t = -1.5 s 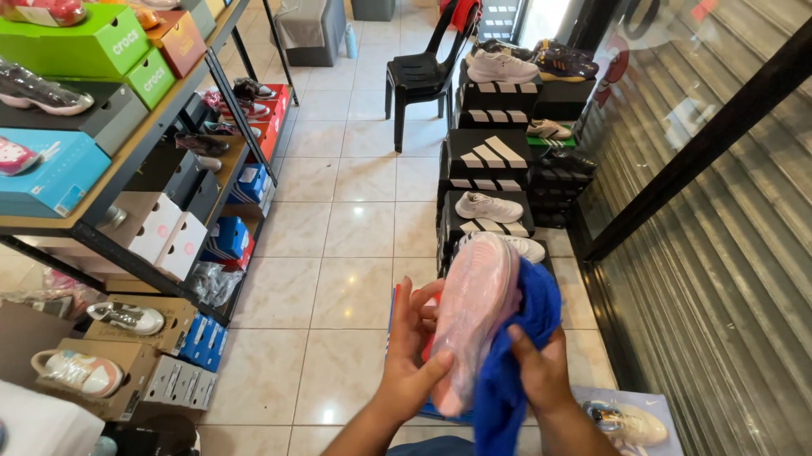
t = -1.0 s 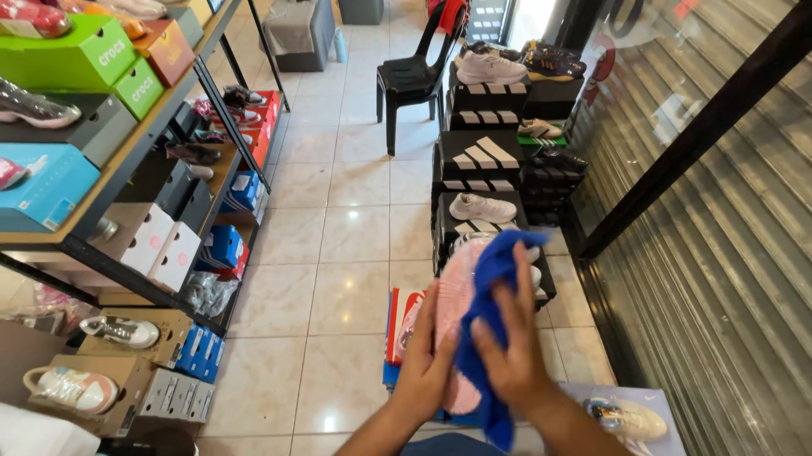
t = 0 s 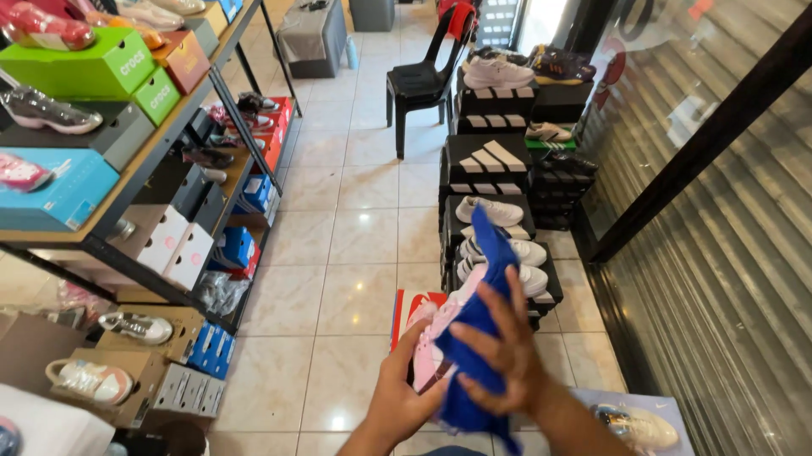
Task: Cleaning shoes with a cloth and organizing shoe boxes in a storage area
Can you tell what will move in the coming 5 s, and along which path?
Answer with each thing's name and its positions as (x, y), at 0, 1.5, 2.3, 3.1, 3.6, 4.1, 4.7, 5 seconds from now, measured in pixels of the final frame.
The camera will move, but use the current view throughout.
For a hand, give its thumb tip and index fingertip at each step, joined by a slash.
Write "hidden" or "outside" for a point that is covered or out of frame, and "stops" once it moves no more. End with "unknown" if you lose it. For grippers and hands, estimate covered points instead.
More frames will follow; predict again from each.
pink sneaker: (447, 329) (434, 358) outside outside outside outside hidden hidden
blue cloth: (482, 329) (475, 413) outside outside outside outside outside outside
left hand: (449, 382)/(431, 323) (438, 413)/(407, 354) outside outside outside outside outside outside
right hand: (462, 368)/(460, 317) (469, 447)/(482, 374) outside outside outside outside outside outside

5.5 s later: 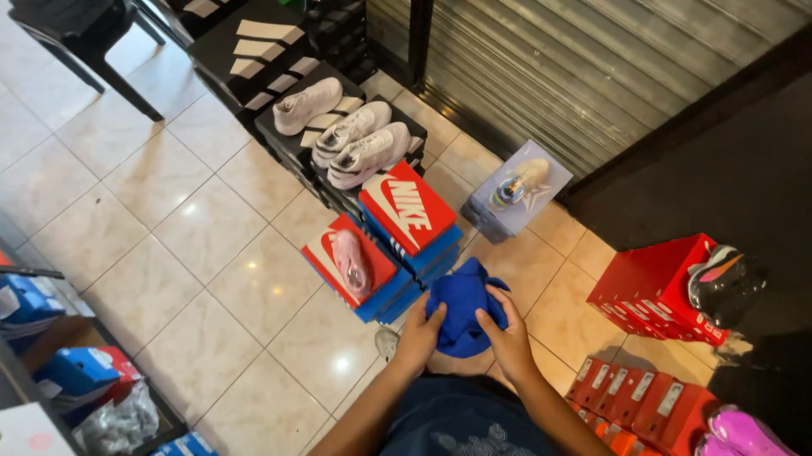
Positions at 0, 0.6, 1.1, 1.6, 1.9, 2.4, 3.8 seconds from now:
blue cloth: (463, 308) (380, 208) (373, 220) (347, 226) (365, 213) (369, 219) (407, 237)
left hand: (443, 309)/(448, 297) (372, 244)/(356, 239) (385, 247)/(360, 255) (389, 246)/(363, 255) (384, 250)/(366, 253) (380, 256)/(371, 253) (377, 246)/(362, 242)
right hand: (477, 315)/(484, 290) (398, 217)/(396, 194) (368, 227)/(359, 206) (335, 220)/(347, 219) (364, 213)/(359, 202) (366, 235)/(351, 219) (408, 229)/(408, 223)

